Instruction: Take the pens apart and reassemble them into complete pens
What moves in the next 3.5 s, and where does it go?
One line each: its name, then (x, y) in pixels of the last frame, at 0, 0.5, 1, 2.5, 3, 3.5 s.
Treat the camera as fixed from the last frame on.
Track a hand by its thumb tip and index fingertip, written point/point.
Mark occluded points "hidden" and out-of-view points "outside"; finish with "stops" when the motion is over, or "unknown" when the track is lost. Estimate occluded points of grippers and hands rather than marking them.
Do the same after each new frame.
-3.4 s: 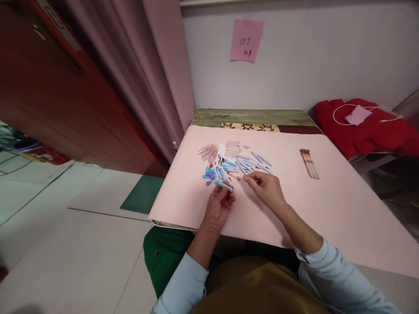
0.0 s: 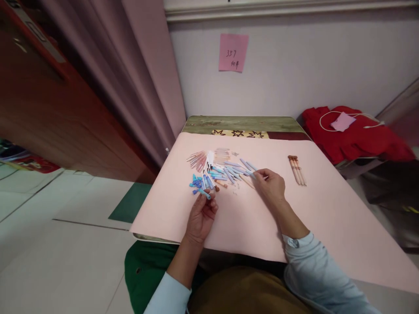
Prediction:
beige pen barrel: (247, 182) (245, 180) (241, 181) (237, 182) (235, 187) (230, 186)
left hand: (206, 196)/(208, 192) (206, 195)/(208, 191) (205, 198)/(209, 195) (213, 191)/(213, 186) stops
right hand: (256, 174)/(256, 176) (251, 184)/(252, 185) (248, 181)/(248, 182) (242, 184)/(242, 181) (242, 187)/(244, 184) (238, 189)/(241, 187)

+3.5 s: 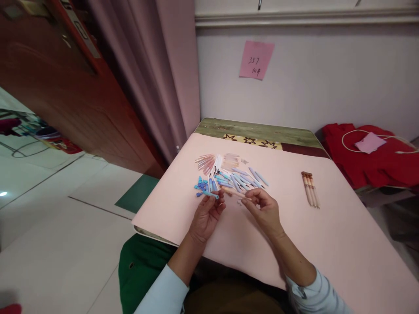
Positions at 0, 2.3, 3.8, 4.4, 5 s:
beige pen barrel: (236, 194) (254, 203) stops
right hand: (244, 200)/(247, 198) (278, 215)/(278, 208) (266, 189)/(265, 190) (268, 190)/(268, 191) (274, 184)/(274, 183)

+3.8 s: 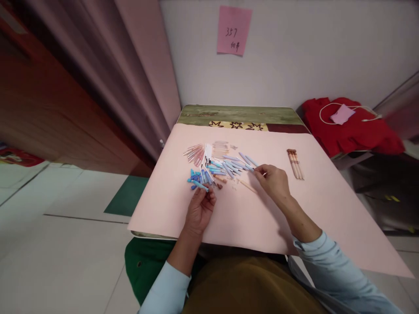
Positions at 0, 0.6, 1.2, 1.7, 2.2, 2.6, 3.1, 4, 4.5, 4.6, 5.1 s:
bright blue pen body with refill: (200, 186) (203, 184) (202, 185) (202, 185) (203, 183) (212, 179) (194, 174) (197, 170) (196, 157) stops
pale blue pen barrel: (246, 161) (246, 161) (253, 161) (253, 162) (262, 163) (249, 185) (236, 189) (236, 185) (233, 171) (231, 170) (227, 167)
pale blue-green pen barrel: (251, 161) (251, 161) (259, 159) (261, 156) (263, 153) stops
left hand: (205, 189)/(206, 187) (207, 187)/(207, 184) (207, 189)/(208, 185) (206, 188)/(207, 185) (209, 185)/(210, 183) (221, 184)/(222, 181) (199, 174)/(201, 173) (203, 170)/(204, 168) (201, 158)/(201, 155) (198, 157)/(200, 154) (202, 155)/(203, 153)
right hand: (257, 172)/(256, 173) (259, 172)/(259, 173) (263, 166)/(263, 164) (256, 167)/(258, 166) (258, 168)/(259, 172) (240, 194)/(246, 198) (243, 193)/(243, 199) (243, 188)/(243, 194) (238, 174)/(240, 183) (236, 173)/(239, 182) (230, 170)/(231, 176)

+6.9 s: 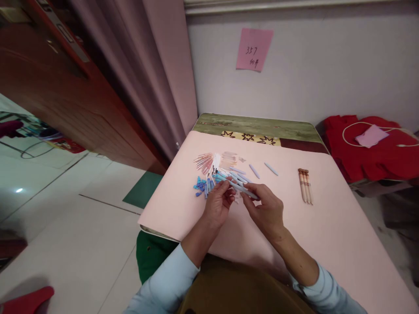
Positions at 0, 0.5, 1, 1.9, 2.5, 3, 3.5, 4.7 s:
bright blue pen body with refill: (224, 179) (226, 179) (226, 179) (227, 181) (226, 194) (242, 197) (225, 196) (245, 189)
pale blue pen barrel: (246, 191) (240, 190) (240, 189) (241, 194) (239, 208) (249, 207) (235, 216) (258, 198)
blue pen topper: hidden hidden hidden hidden hidden hidden (193, 190) (236, 182)
left hand: (230, 182)/(230, 179) (233, 182)/(233, 181) (232, 180)/(232, 181) (235, 185)/(235, 185) (237, 201)/(237, 202) (207, 189)/(205, 187) (193, 190)/(195, 188) (237, 184)/(236, 179)
right hand: (246, 193)/(246, 190) (245, 191)/(247, 197) (247, 192)/(247, 201) (240, 199)/(245, 202) (240, 212)/(242, 213) (247, 207)/(249, 210) (232, 207)/(233, 213) (264, 203)/(260, 203)

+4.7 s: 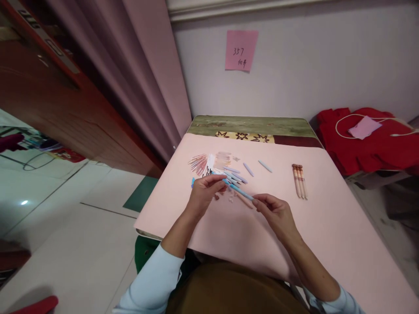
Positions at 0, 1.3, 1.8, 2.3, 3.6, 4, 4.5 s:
bright blue pen body with refill: (235, 188) (264, 179) (290, 171) (290, 169) (292, 175) stops
pale blue pen barrel: (247, 196) (269, 191) (292, 181) (291, 177) (295, 189) stops
pale blue-green pen barrel: (265, 166) (265, 166) (265, 166) (265, 166) (262, 164) (247, 172) (248, 174)
blue pen topper: (226, 181) (261, 170) (289, 164) stops
left hand: (226, 183)/(226, 178) (242, 188)/(237, 178) (220, 212)/(220, 205) (220, 211)/(221, 206) (219, 213)/(221, 210) stops
right hand: (254, 201)/(251, 201) (275, 200)/(273, 198) (297, 187)/(296, 189) (293, 181)/(294, 182) (266, 167)/(270, 165) (253, 173)/(252, 174) (253, 177)/(253, 178)

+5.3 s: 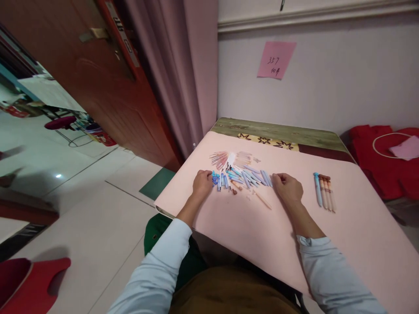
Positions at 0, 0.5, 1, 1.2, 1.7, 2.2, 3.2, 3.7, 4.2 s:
beige pen barrel: (263, 201) (263, 201) (260, 192) (260, 188) (256, 190) (255, 191) hidden hidden hidden
white pen refill: hidden hidden hidden hidden hidden hidden hidden (229, 168) (231, 199)
left hand: (210, 176)/(214, 174) (204, 178)/(205, 173) (203, 177)/(203, 175) (212, 177)/(211, 177) (226, 174)/(224, 173) (229, 173)/(224, 169) (230, 173)/(225, 169) (229, 169)/(227, 174) (229, 190)/(226, 193)
right hand: (275, 176)/(275, 178) (280, 181)/(280, 184) (264, 194)/(269, 200) (264, 193)/(268, 197) (261, 192)/(266, 196) (261, 194)/(265, 197) (257, 186)/(253, 182) (265, 184)/(260, 183) (259, 182)/(259, 184)

